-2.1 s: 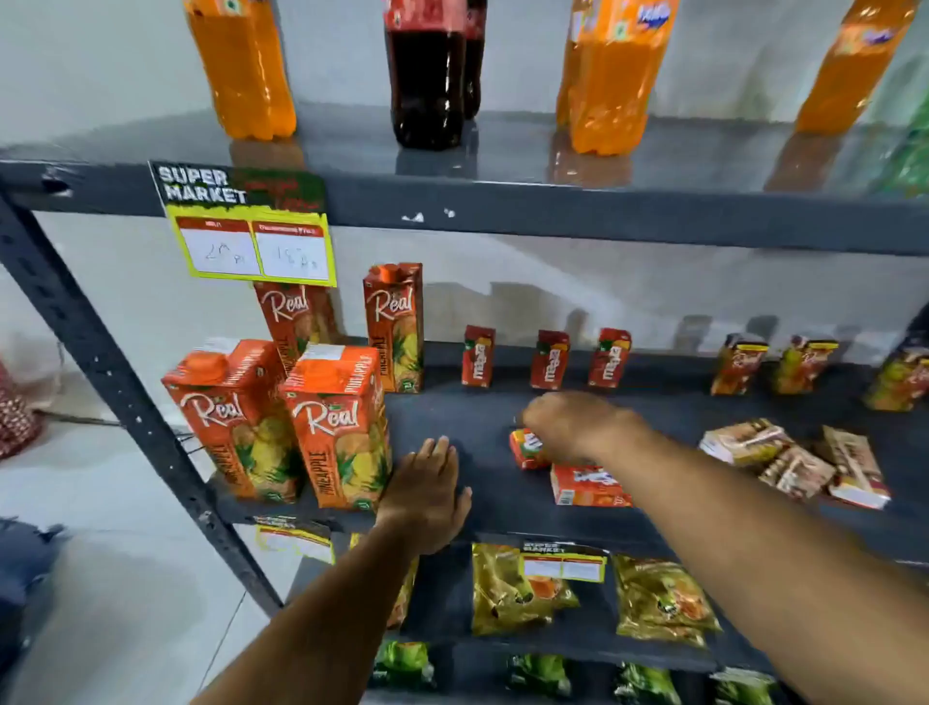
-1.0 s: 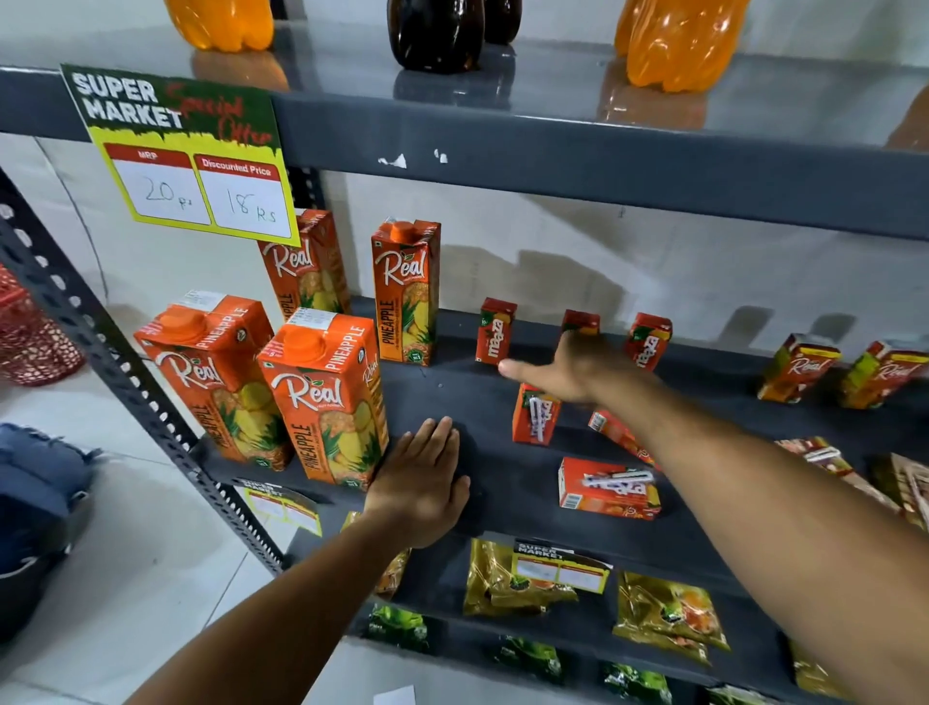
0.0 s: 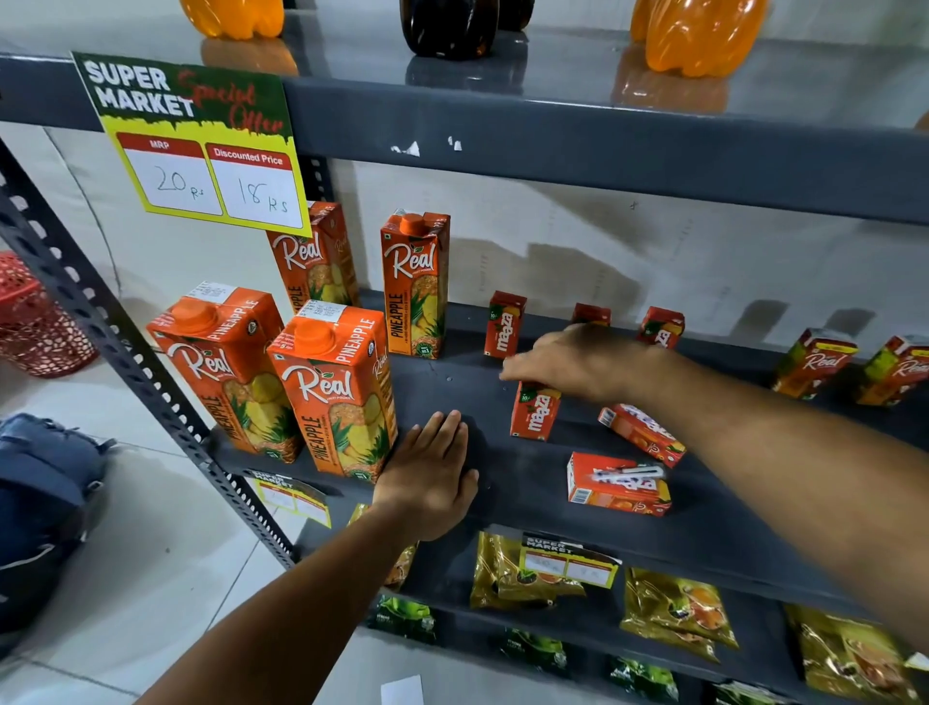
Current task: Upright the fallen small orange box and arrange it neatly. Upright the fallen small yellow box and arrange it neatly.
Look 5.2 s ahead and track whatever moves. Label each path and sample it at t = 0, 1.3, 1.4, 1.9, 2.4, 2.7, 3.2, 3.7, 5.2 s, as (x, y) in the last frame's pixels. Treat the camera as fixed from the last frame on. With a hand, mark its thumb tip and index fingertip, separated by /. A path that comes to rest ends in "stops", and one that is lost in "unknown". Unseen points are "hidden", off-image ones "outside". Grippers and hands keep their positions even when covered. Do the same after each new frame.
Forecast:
small orange Maaza juice box: (642, 433) (622, 419) (620, 418) (617, 411) stops
small orange Maaza juice box: (618, 484) (618, 484) (618, 484) (618, 484) (612, 481) (677, 461) (689, 432) (698, 429) (698, 429)
small yellow Real juice box: (830, 470) (830, 470) (830, 470) (830, 470) (830, 470) (830, 470) (830, 470) (830, 470) (886, 455)
left hand: (474, 465)/(461, 416) (473, 465)/(462, 416) (474, 465)/(462, 416) (474, 466)/(462, 416) (474, 465)/(462, 416) (473, 465)/(461, 416) (473, 466)/(461, 417) (471, 464)/(458, 417) (780, 554)/(745, 494)
right hand: (513, 361)/(514, 363) (623, 400)/(606, 389) (637, 399)/(604, 382) (592, 392)/(628, 379) (630, 518)/(624, 455) (701, 456)/(685, 428) (703, 414)/(663, 384) (719, 367)/(747, 351) (858, 428)/(814, 411)

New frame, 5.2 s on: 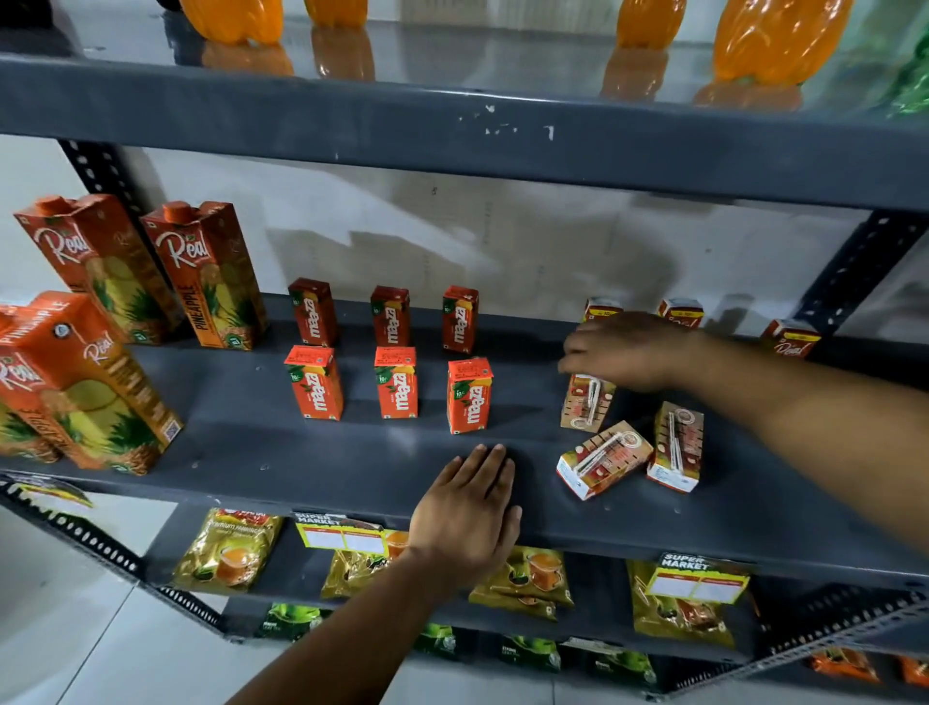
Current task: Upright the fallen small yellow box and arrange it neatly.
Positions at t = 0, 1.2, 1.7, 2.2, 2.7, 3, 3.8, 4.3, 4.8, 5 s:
small yellow Real juice box: (604, 459) (602, 461) (649, 396) (647, 398) (642, 399) (658, 386) (642, 389) stops
small yellow Real juice box: (676, 446) (676, 446) (676, 446) (676, 446) (676, 446) (676, 446) (676, 446) (714, 422) (731, 417) (727, 402)
right hand: (602, 382)/(570, 370) (633, 468)/(592, 430) (659, 405)/(635, 336) (634, 365)/(644, 349) (657, 403)/(640, 366) (672, 377)/(666, 344) (666, 416)/(665, 352) (727, 451)/(738, 424) (750, 417)/(726, 366) (715, 387)/(742, 373)

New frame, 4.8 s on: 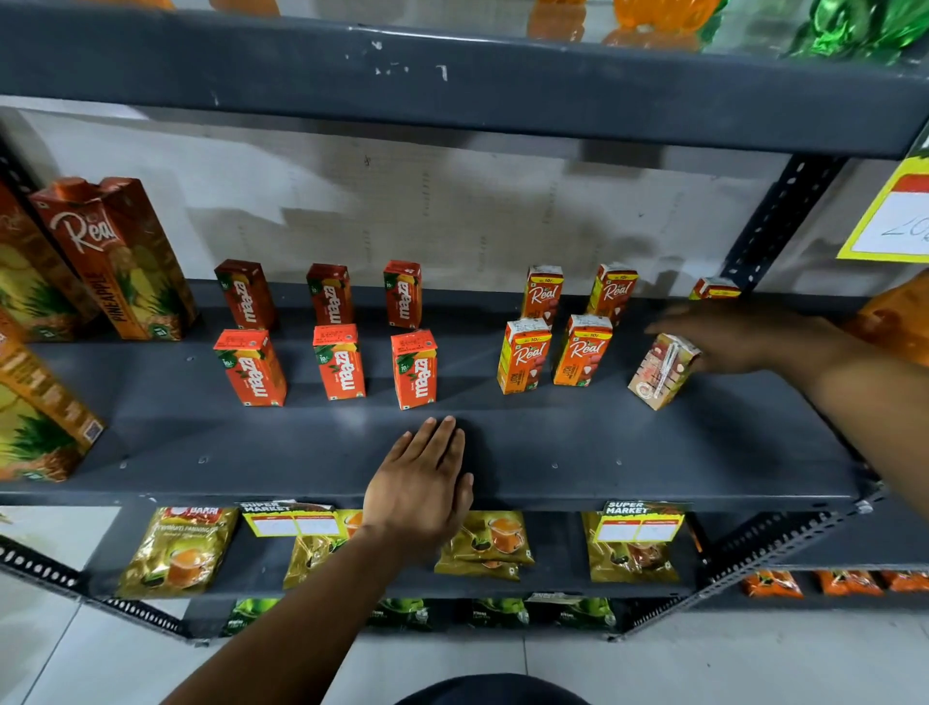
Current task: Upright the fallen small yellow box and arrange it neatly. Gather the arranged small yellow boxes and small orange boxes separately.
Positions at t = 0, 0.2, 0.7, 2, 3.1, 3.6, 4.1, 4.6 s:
small orange Maaza juice box: (251, 368) (251, 368) (251, 368) (251, 368) (251, 368) (289, 357) (274, 398) (248, 436)
small orange Maaza juice box: (340, 362) (340, 362) (340, 362) (340, 362) (340, 362) (340, 362) (305, 400) (284, 437)
small orange Maaza juice box: (414, 369) (414, 369) (414, 369) (414, 369) (414, 369) (402, 358) (348, 402) (332, 436)
small yellow Real juice box: (524, 356) (524, 356) (524, 356) (661, 430) (668, 452) stops
small yellow Real juice box: (582, 350) (582, 350) (582, 350) (721, 429) (731, 432) hidden hidden hidden
small yellow Real juice box: (663, 371) (660, 357) (683, 347) (799, 420) (773, 429) hidden hidden hidden
left hand: (467, 471)/(455, 425) (468, 472)/(457, 425) (538, 418)/(483, 360) (679, 471)/(666, 431) (362, 435)/(258, 403) (322, 393)/(307, 344) (296, 442)/(289, 395) (272, 481)/(258, 428)
right hand: (680, 369)/(658, 324) (648, 343)/(673, 330) (672, 364)/(678, 308) (712, 475)/(725, 438) (613, 535)/(616, 503) (391, 404)/(389, 364) (315, 449)/(314, 406) (305, 493)/(301, 434)

